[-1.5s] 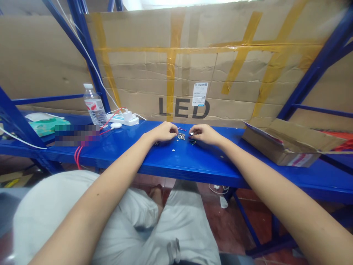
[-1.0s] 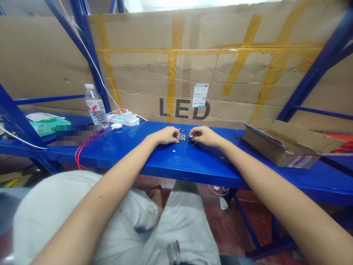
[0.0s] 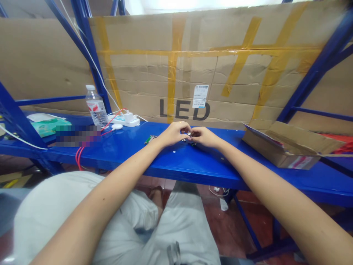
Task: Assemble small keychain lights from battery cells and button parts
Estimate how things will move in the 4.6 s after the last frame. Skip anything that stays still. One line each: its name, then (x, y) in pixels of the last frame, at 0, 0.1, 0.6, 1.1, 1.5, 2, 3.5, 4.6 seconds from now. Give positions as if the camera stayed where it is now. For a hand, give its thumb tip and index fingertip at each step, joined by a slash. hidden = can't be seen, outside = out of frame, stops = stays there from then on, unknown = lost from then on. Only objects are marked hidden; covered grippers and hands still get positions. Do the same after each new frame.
green keychain light: (190, 135) (190, 135) (191, 133) (188, 140) (188, 139) (188, 139) (187, 136) (176, 129)
left hand: (189, 136)/(189, 133) (188, 136)/(189, 132) (169, 131)/(175, 131) (168, 137)/(173, 138) (174, 136)/(179, 139) (173, 136)/(178, 137) (179, 136)/(182, 135) (178, 124)/(179, 123)
right hand: (188, 140)/(188, 138) (189, 140)/(189, 138) (190, 139)/(191, 136) (188, 145)/(187, 143) (188, 144)/(188, 143) (188, 144)/(190, 143) (187, 141)/(189, 141) (180, 142)/(177, 145)

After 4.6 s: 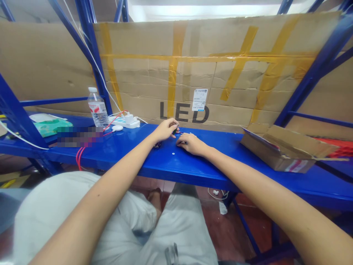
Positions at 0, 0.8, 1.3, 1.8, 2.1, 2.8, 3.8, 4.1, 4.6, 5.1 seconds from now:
green keychain light: (176, 131) (182, 134) (182, 134) (183, 135) (184, 135) (183, 137) (183, 135) (176, 132) (169, 128) (169, 132)
left hand: (178, 126)/(179, 126) (185, 136)/(186, 136) (184, 135)/(184, 137) (185, 137)/(185, 139) (186, 134)/(185, 139) (187, 138)/(186, 140) (186, 136)/(188, 138) (181, 133)/(181, 134) (173, 128)/(174, 126) (171, 125)/(171, 124)
right hand: (179, 144)/(177, 147) (187, 135)/(187, 134) (189, 136)/(184, 135) (189, 135)/(187, 138) (189, 136)/(188, 141) (190, 139)/(193, 144) (188, 136)/(192, 142) (192, 133)/(188, 134) (193, 139)/(191, 140) (195, 144)/(189, 143)

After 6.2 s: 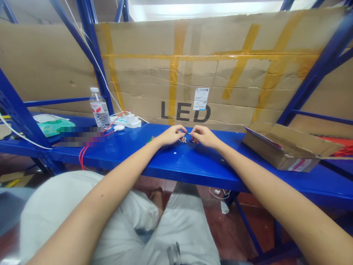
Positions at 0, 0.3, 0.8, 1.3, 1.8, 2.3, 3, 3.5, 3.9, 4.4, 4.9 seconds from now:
green keychain light: (181, 132) (182, 133) (181, 133) (180, 132) (185, 134) (188, 136) (188, 132) stops
left hand: (184, 134)/(187, 133) (186, 134)/(189, 135) (186, 137)/(186, 137) (183, 133)/(185, 133) (185, 135)/(186, 133) (192, 138)/(191, 132) (173, 109)/(189, 121) (175, 110)/(188, 121) (175, 111)/(189, 122) (171, 110)/(189, 120) (171, 109)/(188, 120)

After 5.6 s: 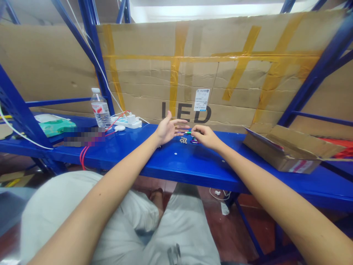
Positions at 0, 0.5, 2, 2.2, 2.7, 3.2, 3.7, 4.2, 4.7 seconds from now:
green keychain light: (188, 132) (189, 133) (179, 133) stops
left hand: (171, 110)/(189, 121) (172, 109)/(190, 121) (174, 135)/(174, 134) (175, 136)/(175, 134) (177, 135)/(180, 134) (176, 130)/(177, 130) (159, 148)/(168, 139) (162, 148)/(170, 139) (173, 149)/(178, 140)
right hand: (191, 133)/(193, 135) (193, 133)/(193, 135) (187, 133)/(183, 132) (186, 133)/(183, 134) (194, 131)/(188, 131) (200, 131)/(195, 132) (196, 134)/(192, 135) (195, 135)/(191, 136) (193, 135)/(190, 136)

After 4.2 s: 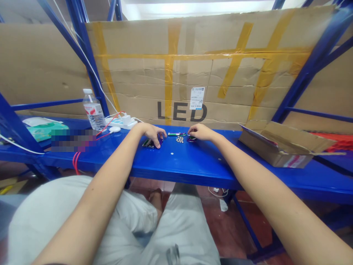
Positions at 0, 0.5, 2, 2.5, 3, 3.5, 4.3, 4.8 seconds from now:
left hand: (159, 148)/(167, 139) (170, 149)/(174, 139) (174, 138)/(177, 141) (172, 140)/(179, 142) (172, 139)/(179, 142) (173, 142)/(178, 143) (173, 145)/(174, 144) (175, 143)/(174, 143)

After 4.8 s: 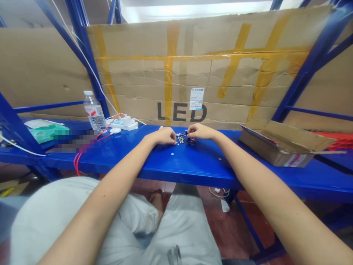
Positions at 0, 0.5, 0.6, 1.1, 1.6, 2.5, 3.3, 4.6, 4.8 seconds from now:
left hand: (175, 143)/(174, 144) (174, 142)/(173, 145) (174, 142)/(174, 145) (177, 144)/(175, 145) (179, 133)/(181, 133) (185, 134)/(185, 135) (181, 134)/(183, 133) (184, 129)/(183, 129) (183, 129)/(185, 130)
right hand: (189, 138)/(189, 138) (188, 138)/(190, 138) (188, 138)/(190, 138) (188, 140)/(188, 139) (188, 137)/(183, 135) (186, 137)/(184, 135) (187, 130)/(182, 131) (189, 131)/(184, 126) (187, 134)/(185, 131)

